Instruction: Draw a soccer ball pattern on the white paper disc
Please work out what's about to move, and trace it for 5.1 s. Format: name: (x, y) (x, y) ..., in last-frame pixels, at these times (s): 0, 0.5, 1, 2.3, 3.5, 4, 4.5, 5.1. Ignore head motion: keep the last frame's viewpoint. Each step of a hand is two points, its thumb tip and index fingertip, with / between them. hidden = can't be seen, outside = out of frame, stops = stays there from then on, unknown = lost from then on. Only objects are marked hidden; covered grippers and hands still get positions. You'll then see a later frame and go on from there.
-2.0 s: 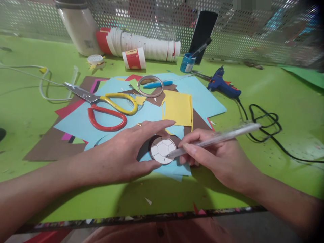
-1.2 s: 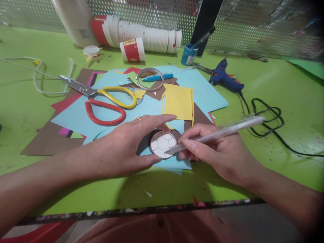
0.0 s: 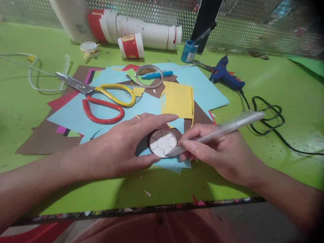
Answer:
translucent white pen: (216, 134) (217, 133) (217, 134) (218, 134) (245, 115) (258, 105) (263, 103) (250, 103)
left hand: (157, 154)/(176, 119) (158, 155)/(178, 120) (158, 155)/(177, 121) (157, 157)/(177, 123) (159, 154)/(176, 118) (161, 156)/(171, 110) (146, 97)/(149, 95) (145, 103)/(148, 95)
right hand: (180, 145)/(181, 151) (181, 143)/(182, 148) (182, 144)/(183, 149) (181, 146)/(183, 151) (209, 116)/(204, 123) (221, 96)/(208, 87) (235, 86)/(216, 84) (231, 90)/(213, 80)

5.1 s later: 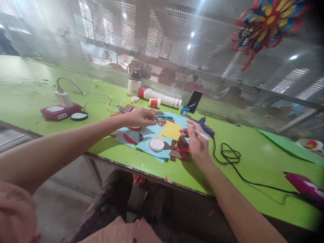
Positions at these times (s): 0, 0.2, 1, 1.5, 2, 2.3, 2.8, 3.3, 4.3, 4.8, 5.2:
white paper disc: (157, 144) (157, 144) (157, 144) (157, 144) (157, 144) (157, 143) (158, 141) (161, 139) (164, 135) stops
translucent white pen: (199, 133) (196, 133) (193, 132) (205, 126) (198, 128) (192, 133) (188, 130) (186, 131) (191, 131) (184, 135) (186, 134)
left hand: (156, 123)/(158, 121) (158, 114)/(158, 112) (154, 110)/(154, 107) (159, 123)/(162, 123) (152, 146)/(163, 127) (155, 155)/(157, 140) (157, 148)/(155, 140) (158, 144)/(158, 136) (160, 139)/(164, 132) stops
right hand: (189, 125)/(186, 122) (190, 125)/(187, 122) (182, 122)/(182, 122) (197, 122)/(200, 118) (192, 125)/(194, 121) (188, 127)/(189, 123) (186, 127)/(187, 122) (184, 128)/(186, 123) (180, 126)/(179, 125) (171, 133)/(171, 131) (172, 132)/(172, 130)

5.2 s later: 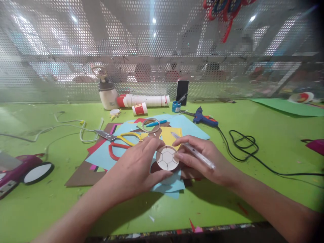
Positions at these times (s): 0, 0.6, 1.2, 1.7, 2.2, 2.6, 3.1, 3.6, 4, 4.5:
white paper disc: (168, 158) (167, 159) (165, 162) (165, 162) (165, 162) (165, 162) (165, 168) stops
translucent white pen: (195, 151) (199, 146) (197, 144) (196, 146) (196, 146) (197, 146) (196, 146) (196, 146) (196, 142) (196, 140)
left hand: (167, 170)/(163, 153) (168, 170)/(162, 157) (166, 174)/(157, 161) (165, 174)/(158, 160) (165, 174)/(158, 160) (166, 174)/(159, 160) (167, 180)/(158, 165) (167, 185)/(161, 165) (166, 180)/(158, 171) (164, 177)/(160, 165)
right hand: (176, 156)/(174, 149) (184, 142)/(177, 135) (182, 142)/(177, 135) (181, 143)/(177, 137) (181, 143)/(176, 137) (181, 144)/(176, 137) (182, 144)/(176, 136) (181, 144)/(176, 138) (183, 141)/(179, 135) (184, 139)/(179, 133)

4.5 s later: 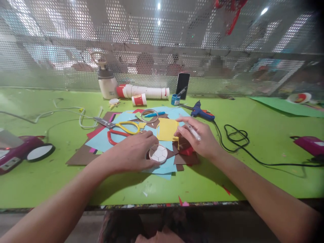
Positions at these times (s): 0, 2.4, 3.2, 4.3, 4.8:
translucent white pen: (191, 130) (198, 117) (201, 115) (194, 126) (195, 127)
left hand: (159, 161)/(156, 151) (116, 106)/(111, 102) (143, 126)/(142, 121) (161, 149)/(159, 141) (158, 164)/(164, 145)
right hand: (179, 128)/(176, 122) (190, 110)/(183, 119) (191, 110)/(189, 110) (183, 120)/(181, 121) (183, 122)/(181, 122)

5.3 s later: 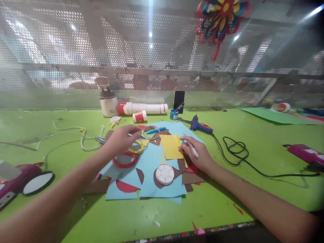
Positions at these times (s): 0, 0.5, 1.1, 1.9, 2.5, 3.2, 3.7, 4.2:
white paper disc: (165, 174) (165, 174) (165, 174) (165, 174) (168, 168) (175, 144) (170, 134) (170, 138)
translucent white pen: (191, 147) (191, 147) (191, 147) (194, 146) (181, 168) (181, 142) (177, 130) (192, 164)
light green paper piece: (146, 132) (146, 131) (140, 129) (149, 125) (146, 153) (172, 188) (169, 180) (153, 154)
thin tape ring: (151, 132) (151, 132) (146, 130) (152, 141) stops
left hand: (143, 133)/(143, 133) (144, 129)/(141, 127) (135, 122)/(132, 121) (134, 125)/(134, 116) (136, 152)/(133, 144) (149, 181)/(152, 180) (150, 175)/(151, 173) (141, 155)/(139, 151)
right hand: (182, 145)/(180, 141) (183, 146)/(179, 143) (183, 146)/(178, 143) (183, 145)/(179, 140) (168, 180)/(164, 160) (171, 145)/(171, 136) (168, 131)/(169, 125) (177, 163)/(174, 159)

